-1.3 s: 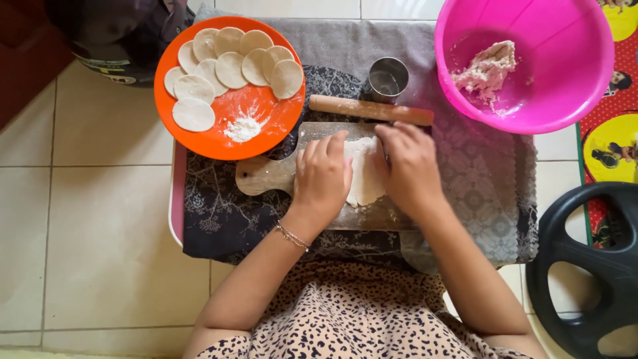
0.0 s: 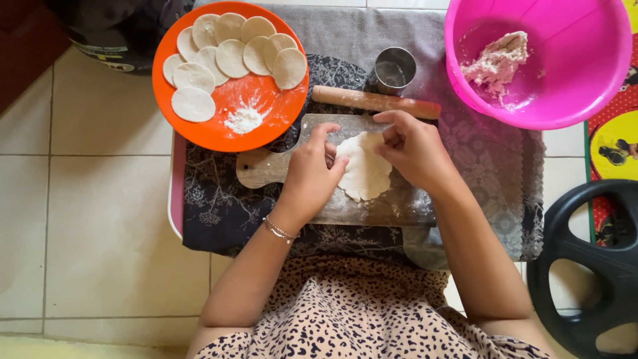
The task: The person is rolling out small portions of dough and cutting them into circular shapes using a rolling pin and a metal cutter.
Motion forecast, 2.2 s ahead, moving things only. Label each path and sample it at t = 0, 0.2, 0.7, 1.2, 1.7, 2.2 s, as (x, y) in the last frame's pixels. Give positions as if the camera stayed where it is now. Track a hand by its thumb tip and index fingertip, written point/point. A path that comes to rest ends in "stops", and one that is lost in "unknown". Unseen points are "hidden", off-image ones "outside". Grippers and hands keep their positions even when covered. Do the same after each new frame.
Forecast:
round metal cutter: (394, 70) (394, 70) (394, 70) (394, 70) (373, 163) (362, 162)
left hand: (344, 162)/(337, 129) (342, 153)/(338, 122) (341, 155)/(335, 124) (338, 151)/(339, 122) (332, 140)/(338, 122) (334, 137)/(344, 122)
right hand: (381, 153)/(377, 122) (385, 158)/(381, 127) (384, 164)/(383, 131) (370, 94)/(401, 38) (362, 184)/(360, 131) (354, 180)/(349, 131)

